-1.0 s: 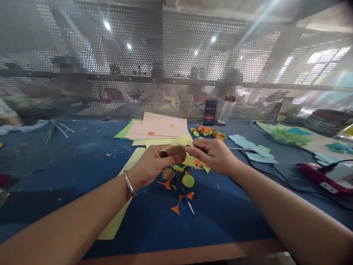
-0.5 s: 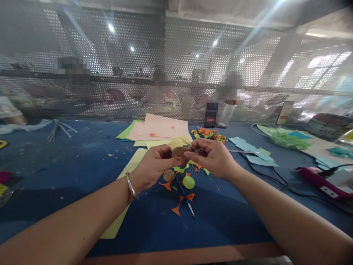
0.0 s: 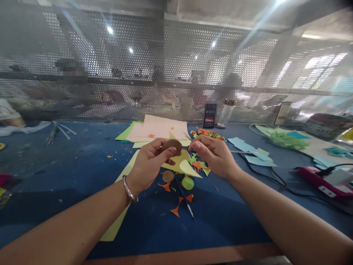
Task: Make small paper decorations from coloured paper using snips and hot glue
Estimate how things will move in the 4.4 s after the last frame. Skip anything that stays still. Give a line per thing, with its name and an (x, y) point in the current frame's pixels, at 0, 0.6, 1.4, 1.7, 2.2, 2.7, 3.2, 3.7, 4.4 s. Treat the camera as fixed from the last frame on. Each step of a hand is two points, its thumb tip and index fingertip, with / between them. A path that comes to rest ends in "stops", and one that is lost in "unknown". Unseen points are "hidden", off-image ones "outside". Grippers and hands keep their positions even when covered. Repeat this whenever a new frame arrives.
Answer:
brown cardboard circle template: (172, 148) (175, 152) (176, 153) (175, 153) (175, 155) (181, 160) (192, 169) (192, 175) (189, 166)
small dark snips: (193, 144) (190, 147) (189, 147) (189, 148) (189, 148) (188, 151) (195, 158) (192, 165) (193, 157)
yellow paper sheet with cut edge: (178, 158) (173, 179) (173, 179) (173, 179) (173, 179) (173, 179) (171, 172) (169, 172) hidden
left hand: (178, 149)/(178, 147) (181, 155)/(183, 153) (181, 157)/(184, 157) (180, 157)/(184, 158) (181, 158)/(184, 158) (188, 163)/(181, 166) (163, 159)/(158, 144) (160, 150)/(147, 137) unknown
right hand: (190, 145)/(192, 153) (185, 150)/(192, 161) (187, 151)/(197, 162) (187, 152)/(200, 162) (187, 148)/(198, 160) (182, 158)/(191, 164) (191, 164)/(204, 167) (191, 171)/(203, 172) (189, 161)/(200, 165)

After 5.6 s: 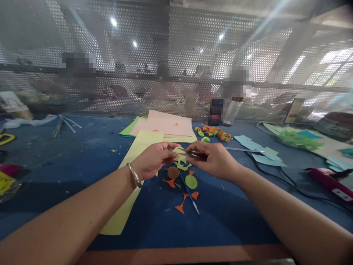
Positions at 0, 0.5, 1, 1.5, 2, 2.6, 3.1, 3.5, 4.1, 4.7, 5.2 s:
small dark snips: (194, 155) (198, 152) (198, 152) (197, 152) (198, 154) (198, 144) (197, 153) (199, 153) (192, 165) hidden hidden
yellow paper circle: (179, 154) (184, 154) (186, 153) (185, 152) (185, 155) (182, 153) (184, 154) (187, 155) (181, 155) (182, 153) (185, 153)
left hand: (179, 154)/(181, 148) (185, 150)/(190, 155) (191, 155)/(189, 155) (187, 153)/(188, 155) (186, 161)/(183, 165) (183, 158)/(181, 160) (182, 160)/(181, 161) (184, 155)/(184, 155) (184, 157)/(180, 153) (187, 153)/(184, 154) (187, 156)/(185, 155)
right hand: (190, 159)/(188, 154) (191, 155)/(192, 157) (190, 155)/(193, 156) (190, 155)/(190, 157) (188, 158)/(189, 160) (195, 152)/(197, 155) (192, 157)/(193, 159) (194, 158)/(195, 159) (193, 167)/(196, 163) (189, 158)/(187, 159) (188, 157)/(190, 159)

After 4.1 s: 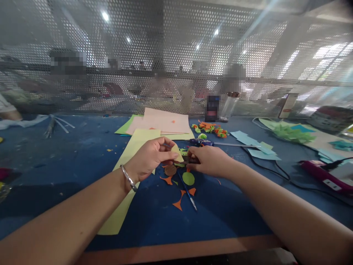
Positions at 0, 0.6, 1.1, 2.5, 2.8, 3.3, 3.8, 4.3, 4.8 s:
yellow paper circle: (176, 153) (177, 151) (180, 150) (182, 155) (183, 159) (168, 156) (162, 160) hidden hidden
green paper circle: (189, 178) (189, 178) (189, 178) (189, 178) (189, 178) (189, 178) (189, 178) (183, 163) (180, 157)
left hand: (181, 155)/(176, 150) (183, 151)/(180, 151) (183, 153)/(181, 152) (188, 160)/(182, 166) (188, 160)/(185, 168) (172, 157)/(173, 152) (167, 148)/(166, 149) (185, 169)/(187, 163) (181, 150)/(180, 150)
right hand: (190, 165)/(192, 160) (185, 155)/(183, 157) (184, 154)/(186, 156) (185, 157)/(188, 158) (184, 156)/(189, 158) (191, 179)/(189, 174) (191, 177)/(190, 175) (190, 167)/(191, 168) (186, 160)/(182, 155)

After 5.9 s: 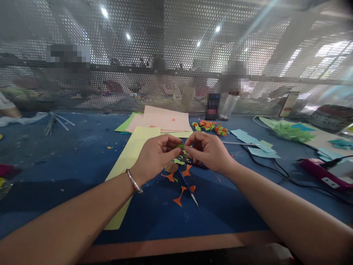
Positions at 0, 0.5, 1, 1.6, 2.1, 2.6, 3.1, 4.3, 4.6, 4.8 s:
left hand: (184, 151)/(183, 144) (183, 151)/(182, 145) (182, 150)/(182, 144) (181, 149)/(181, 144) (183, 150)/(185, 148) (179, 152)/(179, 150) (182, 147)/(179, 148) (181, 149)/(178, 152) (184, 149)/(181, 149) (186, 151)/(181, 150)
right hand: (184, 149)/(187, 150) (184, 149)/(187, 149) (184, 151)/(187, 151) (186, 151)/(189, 152) (189, 154)/(189, 155) (192, 148)/(191, 148) (186, 153)/(183, 153) (183, 152)/(185, 150) stops

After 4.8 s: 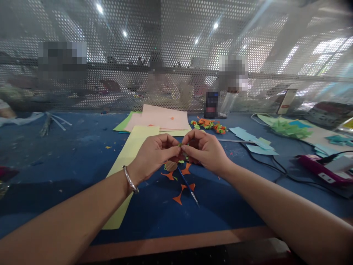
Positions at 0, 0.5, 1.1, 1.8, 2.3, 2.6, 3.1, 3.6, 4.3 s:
yellow paper circle: hidden hidden hidden hidden hidden hidden (160, 158) (174, 150) (177, 146)
left hand: (185, 150)/(180, 148) (181, 147)/(178, 149) (182, 149)/(179, 147) (181, 150)/(178, 149) (184, 153)/(181, 154) (186, 153)/(181, 157) (162, 162)/(165, 153) (174, 151)/(175, 150) (180, 146)/(173, 143)

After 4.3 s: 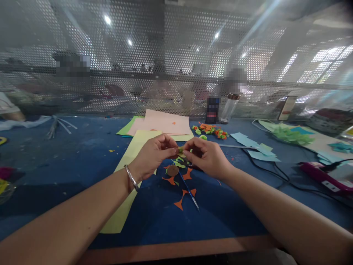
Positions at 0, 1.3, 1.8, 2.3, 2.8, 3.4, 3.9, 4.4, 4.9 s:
green paper circle: (181, 150) (181, 148) (179, 151) (181, 150) (163, 139) (162, 136) (159, 134) stops
blue hot glue gun: hidden hidden hidden hidden (201, 140) (203, 142) (213, 116) (239, 92) (213, 114)
left hand: (182, 150)/(176, 147) (181, 148)/(174, 143) (183, 151)/(170, 143) (180, 155)/(181, 149) (165, 139)/(163, 135) (164, 138)/(161, 134) (162, 136)/(157, 132) stops
right hand: (185, 153)/(185, 154) (185, 150)/(186, 151) (185, 153)/(185, 154) (186, 145)/(186, 151) (193, 157)/(195, 160) (209, 152)/(217, 153) (219, 122)/(221, 127) (239, 105)/(230, 110) (206, 129)/(206, 134)

